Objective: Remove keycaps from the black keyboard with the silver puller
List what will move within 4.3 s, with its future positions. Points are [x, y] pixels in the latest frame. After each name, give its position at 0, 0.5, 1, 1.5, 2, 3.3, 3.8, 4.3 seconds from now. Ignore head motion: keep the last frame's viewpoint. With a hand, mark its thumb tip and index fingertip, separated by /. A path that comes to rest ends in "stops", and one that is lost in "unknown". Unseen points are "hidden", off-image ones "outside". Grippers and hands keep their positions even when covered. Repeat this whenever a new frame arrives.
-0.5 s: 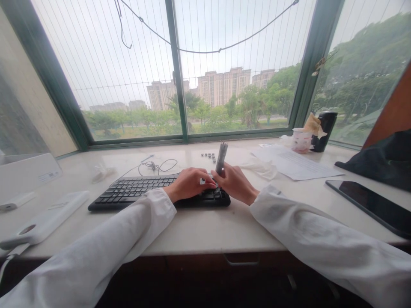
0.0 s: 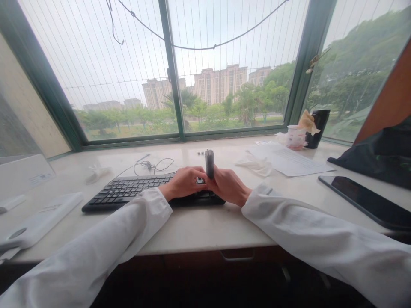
silver keycap puller tool: [210, 164] [210, 168] [210, 171] [223, 164] [228, 169] [230, 173] [228, 170] [226, 169]
left hand: [210, 187]/[211, 184] [208, 184]/[210, 185] [206, 183]/[204, 186] [206, 175]/[209, 170] [209, 175]/[207, 171] [209, 171]/[208, 173] [208, 171]/[208, 172] [204, 169]/[201, 172]
right hand: [206, 177]/[208, 174] [206, 180]/[209, 178] [204, 182]/[208, 181] [219, 164]/[216, 162] [209, 169]/[219, 161] [209, 173]/[221, 164] stops

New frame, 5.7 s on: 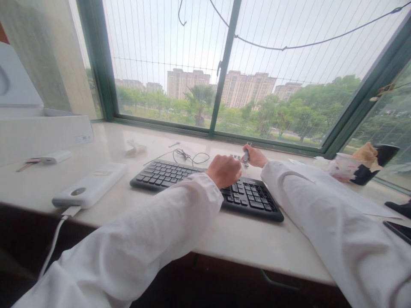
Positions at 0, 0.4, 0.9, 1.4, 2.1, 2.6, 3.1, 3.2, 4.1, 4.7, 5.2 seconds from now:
silver keycap puller tool: [246, 156] [246, 157] [245, 156] [246, 151] [283, 147] [295, 170] [291, 170] [290, 169] [284, 170] stops
left hand: [241, 170]/[233, 171] [241, 169]/[233, 170] [241, 169]/[233, 170] [241, 169]/[232, 170] [257, 183]/[243, 184] [269, 206]/[261, 196] [272, 208]/[263, 199] [271, 208]/[262, 200] [270, 208]/[262, 199] [268, 200]/[263, 200] [268, 201]/[261, 199]
right hand: [243, 161]/[245, 154] [243, 161]/[244, 154] [243, 161]/[243, 153] [241, 152]/[244, 149] [266, 147]/[261, 160] [277, 175]/[286, 189] [276, 179]/[288, 192] [276, 180]/[287, 192] [269, 180]/[277, 195] stops

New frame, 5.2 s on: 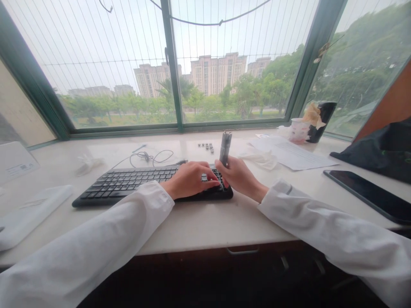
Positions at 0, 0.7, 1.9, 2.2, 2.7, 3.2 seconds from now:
silver keycap puller tool: [225, 150] [228, 151] [231, 151] [233, 148] [229, 152] [225, 150]

